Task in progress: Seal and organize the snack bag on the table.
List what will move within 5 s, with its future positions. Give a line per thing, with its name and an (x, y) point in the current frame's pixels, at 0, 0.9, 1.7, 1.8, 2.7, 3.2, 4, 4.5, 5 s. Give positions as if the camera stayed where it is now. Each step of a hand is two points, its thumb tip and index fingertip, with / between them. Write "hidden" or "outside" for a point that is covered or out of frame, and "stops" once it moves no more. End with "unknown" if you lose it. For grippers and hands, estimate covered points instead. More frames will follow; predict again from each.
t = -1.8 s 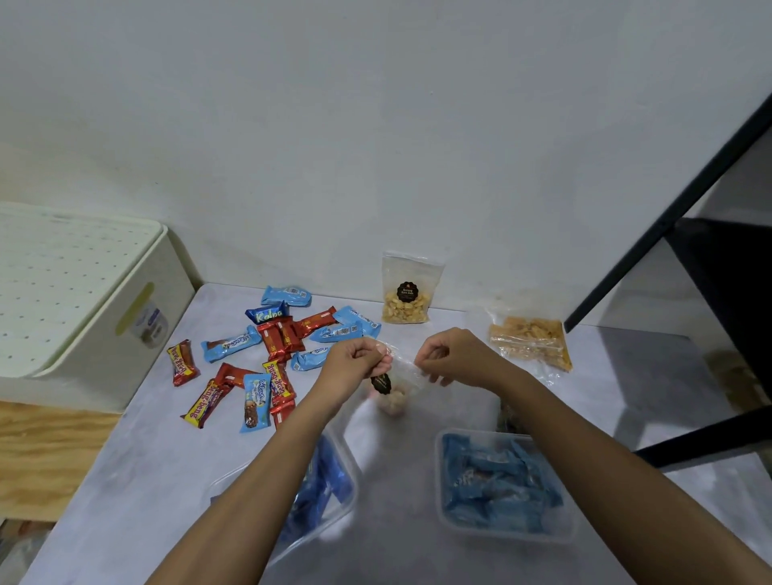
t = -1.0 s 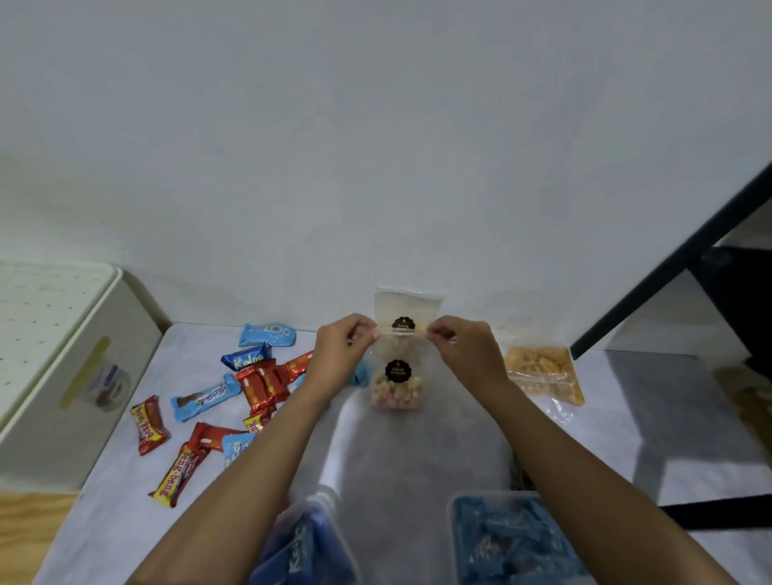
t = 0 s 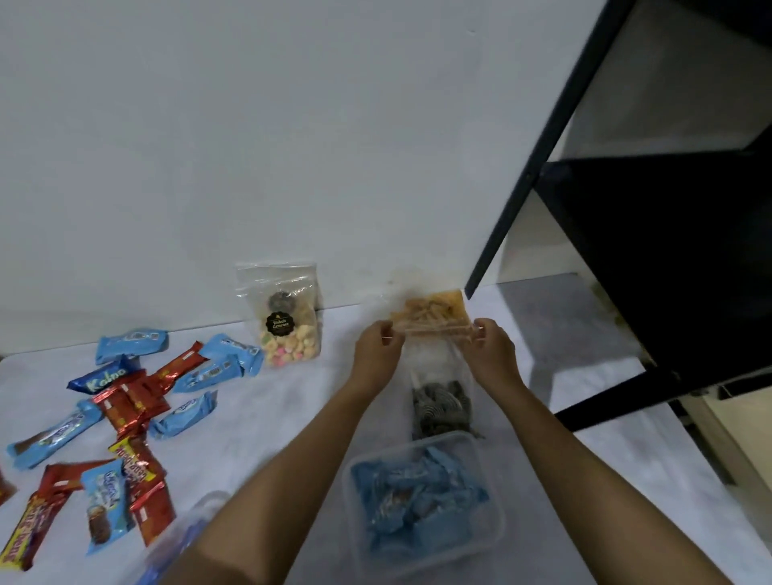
clear zip bag of dark striped snacks: (438, 392) (305, 410) (323, 427) (325, 426) (327, 424) (329, 427) (319, 430) (327, 429) (324, 434)
left hand: (401, 328)/(393, 320) (277, 375)/(284, 373) (262, 380)/(266, 373) (270, 377)/(273, 373) (269, 374)/(275, 376) (277, 377)/(277, 393) (271, 384)/(274, 382) (289, 379)/(293, 383) (289, 388)/(293, 389)
right hand: (460, 334)/(470, 328) (319, 374)/(342, 314) (359, 366)/(343, 373) (363, 366)/(355, 373) (330, 365)/(331, 375) (314, 366)/(315, 368) (299, 381)/(298, 387) (327, 362)/(325, 368) (298, 383)/(298, 388)

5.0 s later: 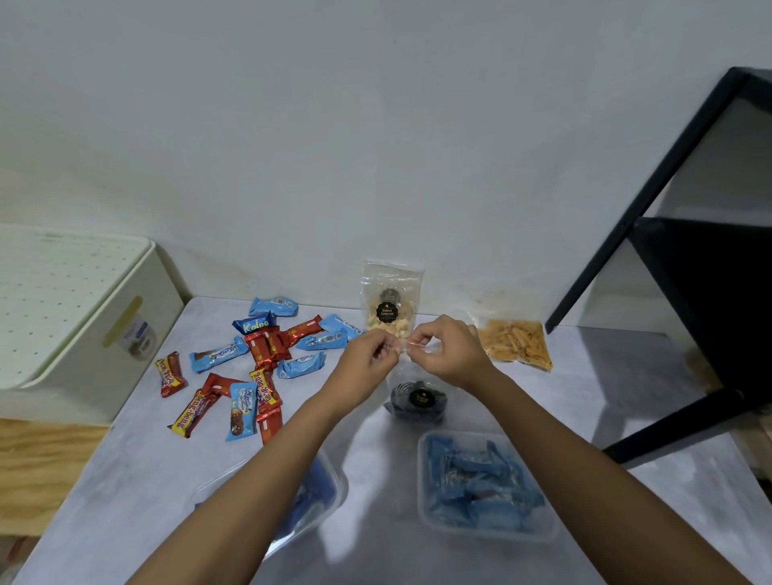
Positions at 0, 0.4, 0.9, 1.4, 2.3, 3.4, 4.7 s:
left hand: (399, 348)/(402, 349) (389, 347)/(393, 345) (387, 345)/(391, 344) (382, 343)/(388, 343) (402, 342)/(398, 364) (397, 353)/(408, 357) (410, 336)/(407, 318)
right hand: (407, 345)/(406, 349) (438, 348)/(431, 348) (431, 350)/(424, 358) (426, 347)/(421, 356) (434, 351)/(429, 352) (411, 357)/(418, 373) (444, 351)/(439, 347)

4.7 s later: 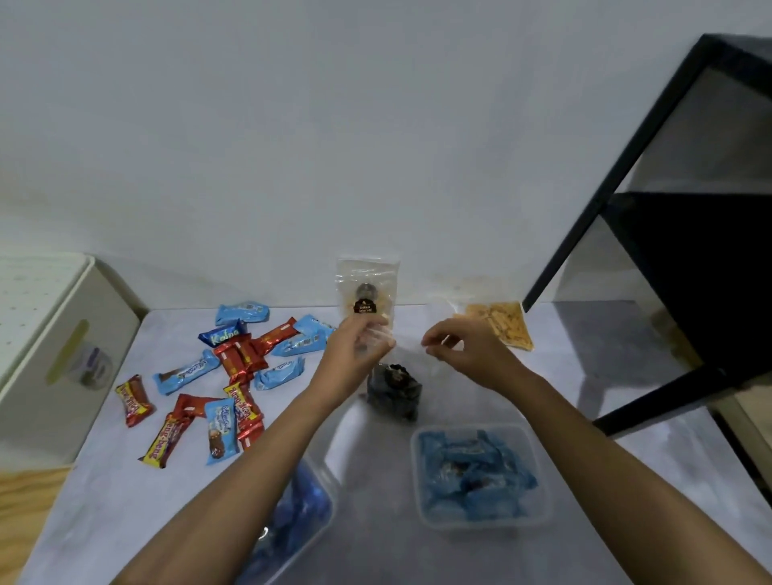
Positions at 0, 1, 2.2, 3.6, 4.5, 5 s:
clear zip bag of dark striped snacks: (393, 380) (403, 347) (440, 289) stops
clear zip bag of orange snacks: (496, 323) (512, 298) (396, 355) (360, 372) (356, 381) (356, 386)
left hand: (392, 338)/(387, 318) (390, 297)/(390, 291) (367, 322)/(372, 316) (330, 330)/(336, 337) (328, 338)/(335, 344) (329, 341)/(336, 346)
right hand: (429, 349)/(423, 346) (501, 296)/(492, 294) (430, 317)/(427, 319) (366, 344)/(374, 344) (349, 345)/(353, 346) (346, 344)/(347, 350)

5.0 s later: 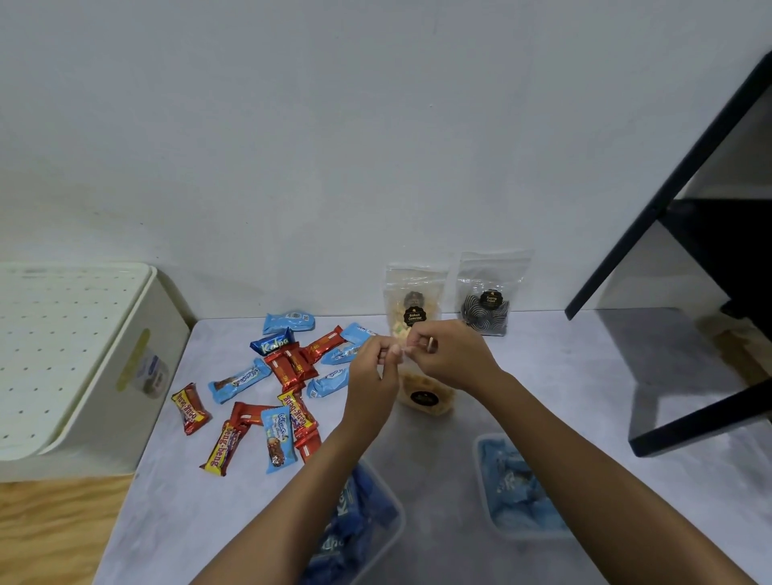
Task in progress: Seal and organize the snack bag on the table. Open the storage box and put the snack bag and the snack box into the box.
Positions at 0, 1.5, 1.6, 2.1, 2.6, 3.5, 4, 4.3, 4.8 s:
clear zip bag of orange snacks: (426, 391) (421, 382) (421, 383) (421, 385) (416, 387) (425, 378) (472, 344) (472, 334) (474, 327)
left hand: (396, 346)/(402, 351) (400, 351)/(411, 360) (400, 351)/(411, 359) (415, 356)/(421, 364) (413, 359)/(421, 363) (419, 334)/(401, 313) (466, 284)/(459, 277) (468, 271)/(462, 265) (383, 327)/(361, 292)
right hand: (411, 349)/(413, 355) (423, 358)/(422, 352) (421, 356)/(420, 352) (422, 355)/(419, 355) (433, 352)/(427, 362) (468, 356)/(461, 344) (525, 287)/(527, 279) (522, 272)/(524, 263) (485, 329)/(481, 316)

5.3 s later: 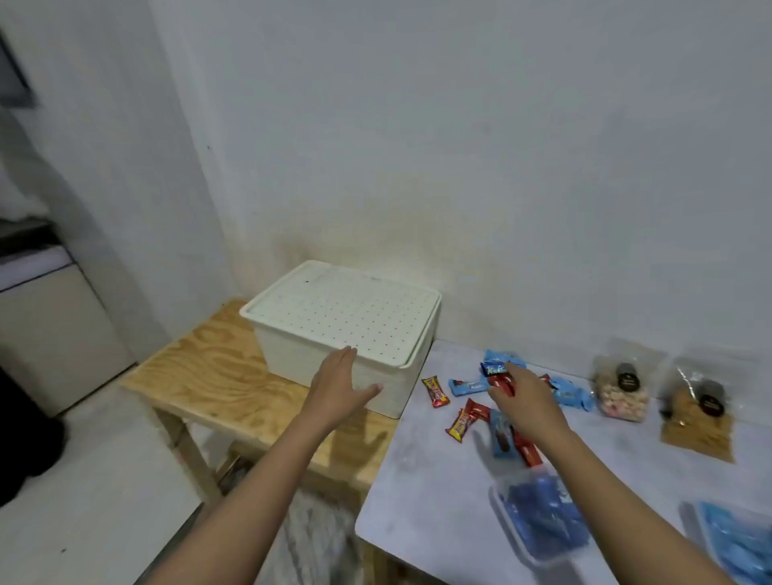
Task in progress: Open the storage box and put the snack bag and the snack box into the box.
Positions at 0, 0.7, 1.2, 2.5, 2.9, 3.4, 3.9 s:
white perforated storage box lid: (344, 310) (372, 335) (375, 339) (210, 312) (198, 371) (219, 366) (185, 338)
left hand: (383, 380)/(353, 342) (295, 302)/(271, 279) (287, 302)/(280, 288) (103, 307)/(93, 297) (110, 366)/(92, 362) (145, 371)/(120, 354) (148, 312)/(131, 299)
right hand: (490, 387)/(502, 368) (394, 329)/(410, 329) (387, 327)/(402, 333) (221, 296)/(252, 287) (210, 343)/(244, 339) (236, 349)/(266, 333) (201, 317)/(218, 301)

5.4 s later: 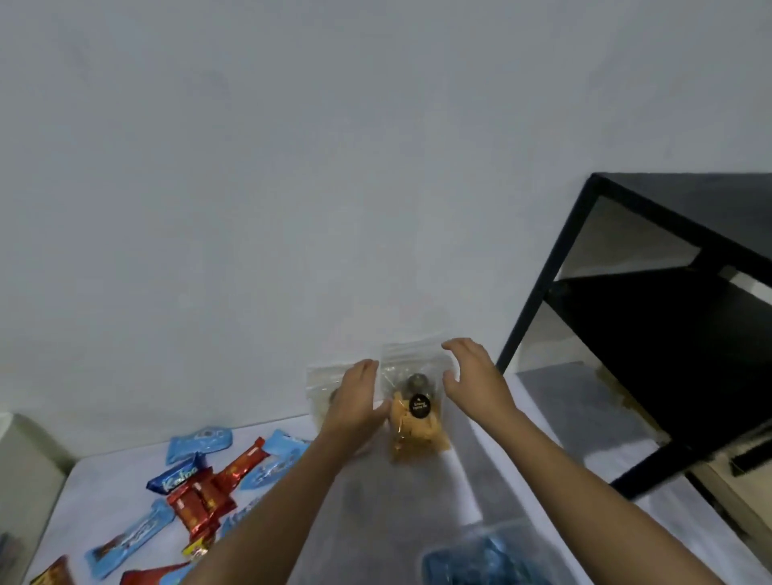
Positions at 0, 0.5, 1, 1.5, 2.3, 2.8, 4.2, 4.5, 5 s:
clear zip bag of dark striped snacks: (416, 376) (416, 376) (416, 376) (378, 358) outside outside outside stops
clear zip bag of orange snacks: (417, 415) (417, 415) (420, 418) (338, 419) outside outside outside stops
left hand: (391, 395)/(374, 357) (401, 369)/(387, 357) (394, 370)/(392, 371) (313, 393)/(326, 389) outside outside (26, 422)/(45, 401) (219, 406)/(228, 382) (315, 387)/(317, 375)
right hand: (450, 372)/(444, 343) (441, 346)/(443, 339) (441, 347)/(441, 346) (393, 311)/(390, 307) outside outside (140, 434)/(147, 422) (323, 404)/(319, 392) (359, 369)/(362, 371)

